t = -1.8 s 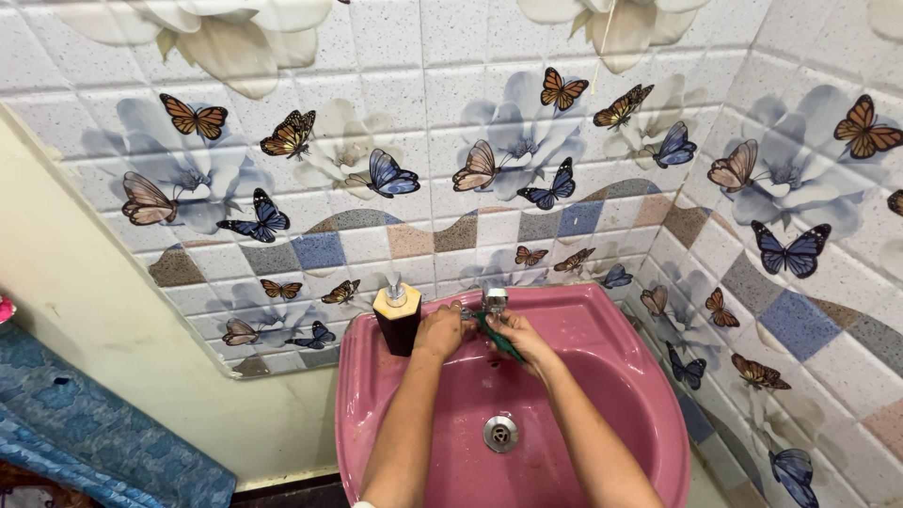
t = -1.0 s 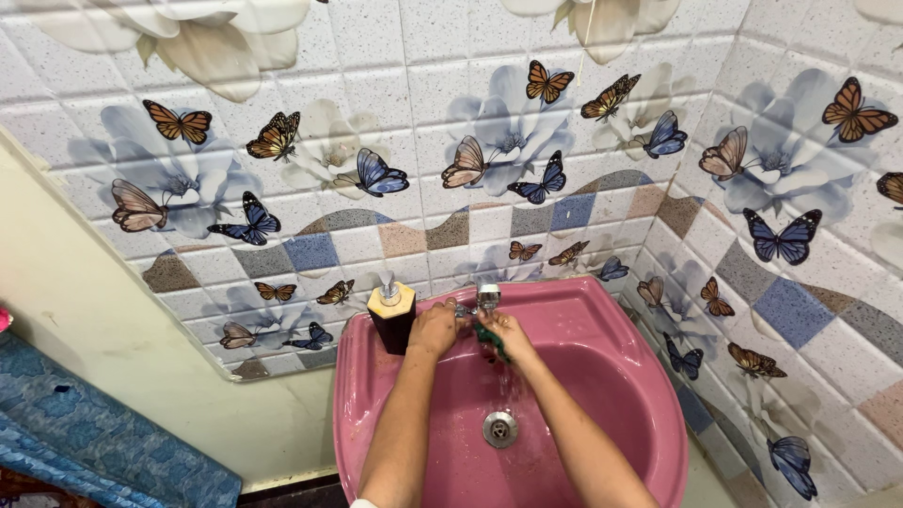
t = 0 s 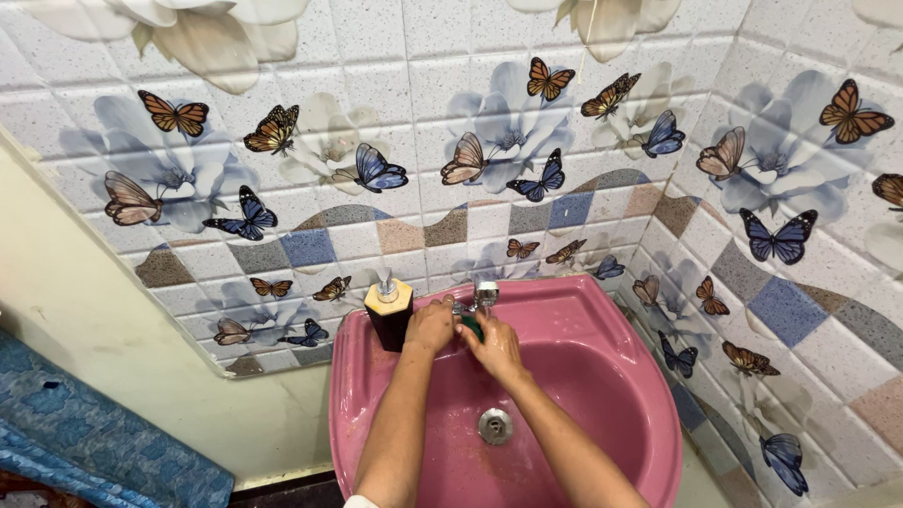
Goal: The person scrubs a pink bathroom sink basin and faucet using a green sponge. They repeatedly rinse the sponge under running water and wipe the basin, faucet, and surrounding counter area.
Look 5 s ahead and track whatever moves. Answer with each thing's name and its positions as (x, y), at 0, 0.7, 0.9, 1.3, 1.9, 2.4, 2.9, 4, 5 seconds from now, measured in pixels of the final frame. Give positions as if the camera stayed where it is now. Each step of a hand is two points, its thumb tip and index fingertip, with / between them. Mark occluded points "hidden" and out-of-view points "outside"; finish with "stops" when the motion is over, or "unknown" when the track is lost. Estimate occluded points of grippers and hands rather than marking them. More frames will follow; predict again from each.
green scouring sponge: (473, 326) (487, 335) (491, 338) (500, 343) (558, 294) (499, 295) (503, 304) (580, 296) (583, 326)
left hand: (460, 319)/(447, 304) (443, 322)/(458, 297) (445, 321)/(457, 297) (418, 355)/(434, 327) (404, 392)/(356, 350) stops
right hand: (458, 326)/(472, 318) (476, 327)/(487, 337) (473, 327)/(485, 343) (496, 348)/(502, 342) (563, 288)/(570, 280) (510, 312)/(490, 298) (519, 313)/(497, 305) (533, 329)/(570, 292) (603, 312)/(608, 294)

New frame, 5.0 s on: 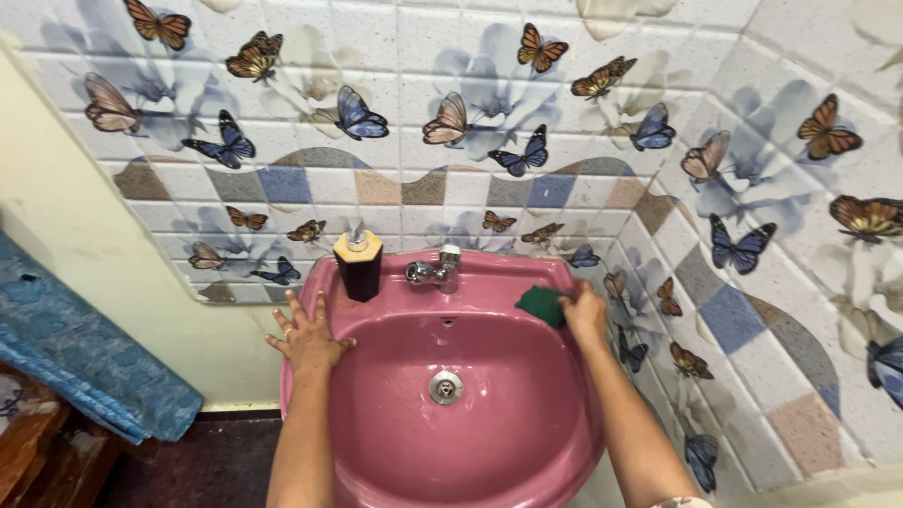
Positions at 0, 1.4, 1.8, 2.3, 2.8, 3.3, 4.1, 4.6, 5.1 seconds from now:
green scouring sponge: (542, 305) (525, 312) (561, 329) (575, 283) (556, 263) (557, 262) (565, 272) (585, 302) (586, 348)
left hand: (356, 344)/(319, 291) (357, 347)/(319, 295) (357, 347)/(320, 294) (358, 345)/(320, 292) (354, 347)/(315, 294) (356, 347)/(316, 293) (354, 348)/(315, 292) (355, 345)/(316, 293) (358, 411)/(330, 356)
right hand: (563, 294)/(571, 278) (525, 373)/(522, 316) (557, 359)/(566, 334) (553, 312)/(581, 288) (521, 294)/(563, 260) (546, 279)/(561, 261) (549, 296)/(566, 263) (563, 325)/(588, 303) (577, 363)/(589, 354)

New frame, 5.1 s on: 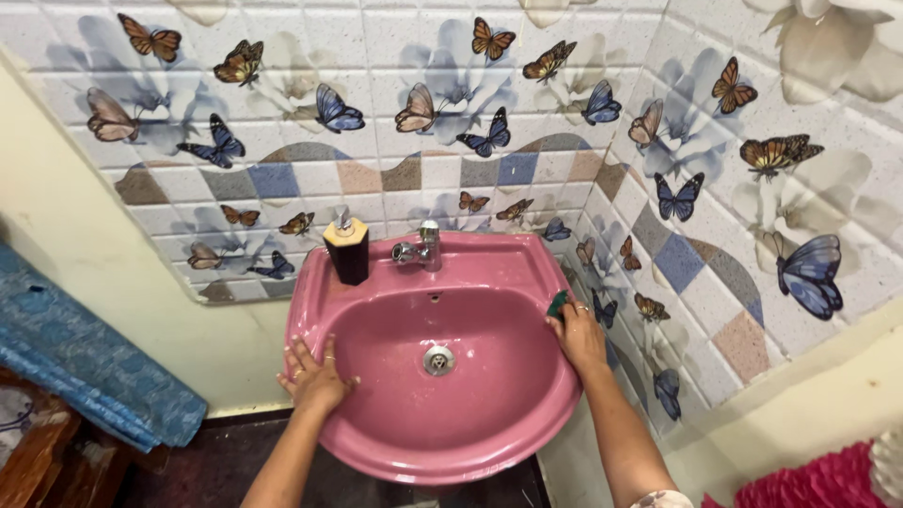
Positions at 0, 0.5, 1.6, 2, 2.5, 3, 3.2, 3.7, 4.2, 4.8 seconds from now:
green scouring sponge: (559, 305) (554, 309) (551, 288) (551, 292) (561, 319) (564, 364) (578, 373) (576, 346) (569, 337) (558, 309)
left hand: (357, 381)/(327, 334) (370, 379)/(334, 356) (368, 378)/(333, 355) (367, 379)/(333, 355) (368, 378)/(336, 352) (399, 396)/(358, 369) (406, 415)/(368, 378) stops
right hand: (552, 319)/(563, 311) (542, 336)/(549, 309) (533, 307)/(550, 287) (537, 315)/(554, 292) (551, 339)/(565, 319) (561, 372)/(572, 363) (573, 369)/(579, 358) (570, 342)/(580, 336) (572, 347)/(568, 336) (574, 329)/(548, 312)

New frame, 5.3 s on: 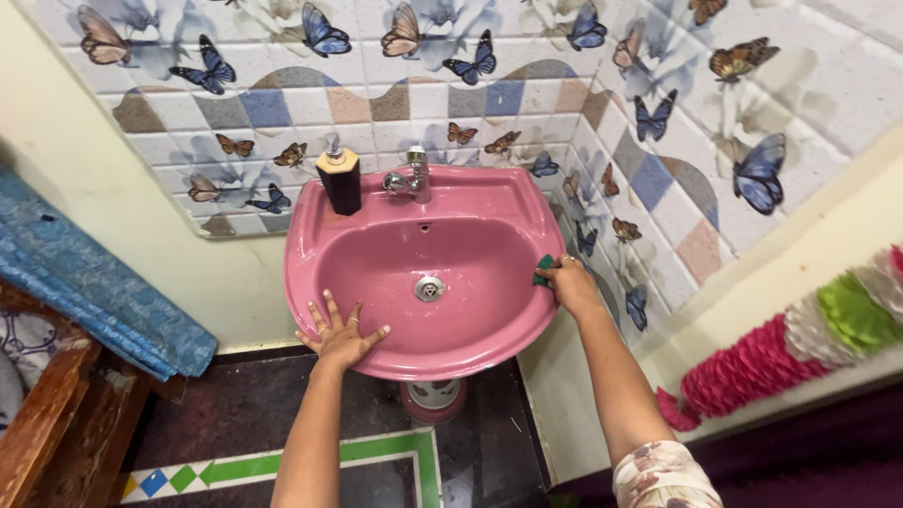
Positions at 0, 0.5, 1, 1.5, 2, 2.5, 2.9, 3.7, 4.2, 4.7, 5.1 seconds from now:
green scouring sponge: (545, 270) (527, 315) (486, 336) (506, 344) (496, 342) (497, 355) (462, 363) (398, 365) (378, 357) (386, 354) (375, 351)
left hand: (389, 332)/(358, 303) (396, 337)/(370, 306) (379, 353)/(362, 318) (373, 358)/(362, 320) (372, 360)/(363, 323) (372, 361)/(363, 324) (371, 362)/(362, 325) (363, 361)/(361, 325) (357, 349)/(358, 314) (360, 373)/(373, 350) (380, 375)/(381, 345)
right hand: (543, 277)/(548, 276) (524, 315)/(532, 314) (498, 346)/(495, 342) (515, 333)/(494, 321) (514, 352)/(486, 331) (493, 360)/(490, 331) (457, 367)/(465, 340) (393, 354)/(417, 351) (370, 351)/(399, 349) (387, 364)/(397, 321) (407, 338)/(433, 352)

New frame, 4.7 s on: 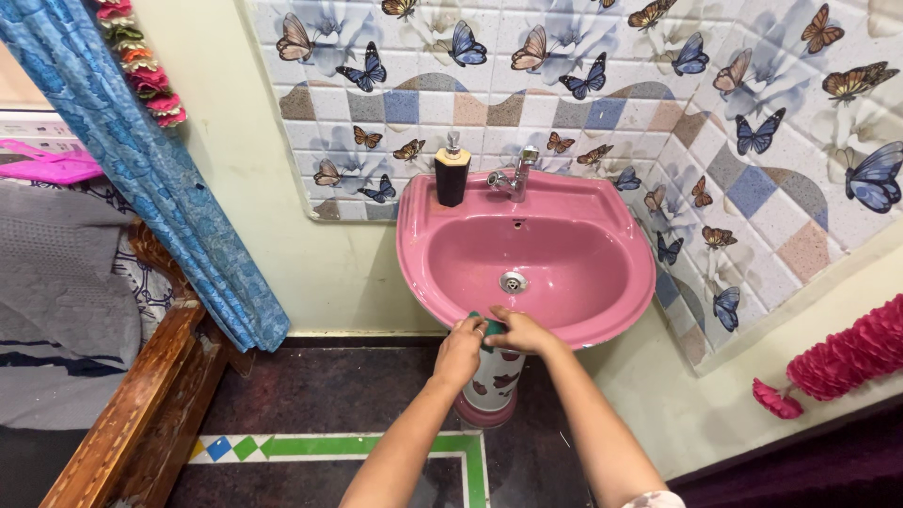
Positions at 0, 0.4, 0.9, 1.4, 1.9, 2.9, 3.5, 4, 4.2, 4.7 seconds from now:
green scouring sponge: (490, 330) (479, 327) (474, 324) (447, 310) (430, 293) (426, 276) (419, 260) (423, 238) (424, 234) (414, 217)
left hand: (474, 341)/(486, 322) (483, 348)/(486, 321) (472, 352)/(480, 320) (455, 329)/(466, 302) (436, 311)/(451, 291) (432, 302)/(428, 277) (424, 277)/(415, 263) (421, 262)/(419, 244) (423, 264)/(419, 242) (427, 267)/(413, 232)
right hand: (487, 340)/(492, 305) (506, 319)/(524, 336) (502, 314)/(524, 336) (500, 315)/(522, 335) (501, 314)/(524, 337) (459, 282)/(438, 273) (443, 272)/(429, 264) (437, 257)/(426, 244) (434, 254)/(424, 240) (422, 238)/(417, 223)

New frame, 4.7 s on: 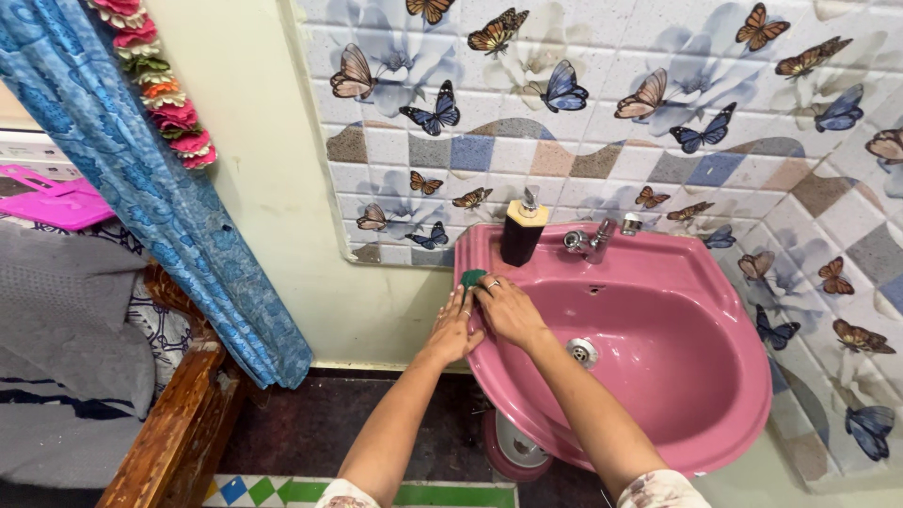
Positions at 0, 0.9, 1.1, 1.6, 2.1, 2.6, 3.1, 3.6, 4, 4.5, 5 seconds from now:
green scouring sponge: (474, 279) (456, 254) (450, 247) (458, 234) (471, 229) (480, 249) (481, 275) (507, 283) (499, 281) (486, 287) (568, 319)
left hand: (482, 334)/(467, 290) (489, 327)/(448, 301) (486, 328)/(447, 302) (479, 326)/(443, 304) (471, 329)/(442, 303) (470, 335)/(446, 304) (487, 329)/(448, 303) (484, 326)/(446, 302) (485, 326)/(446, 303) (484, 326)/(445, 303) (493, 308)/(486, 273)
right hand: (483, 307)/(476, 287) (443, 287)/(450, 262) (436, 281)/(447, 253) (439, 270)/(455, 232) (443, 267)/(472, 223) (471, 272)/(479, 244) (477, 290)/(486, 275) (507, 282)/(515, 265) (496, 294)/(502, 281) (485, 301)/(473, 288) (575, 302)/(567, 300)

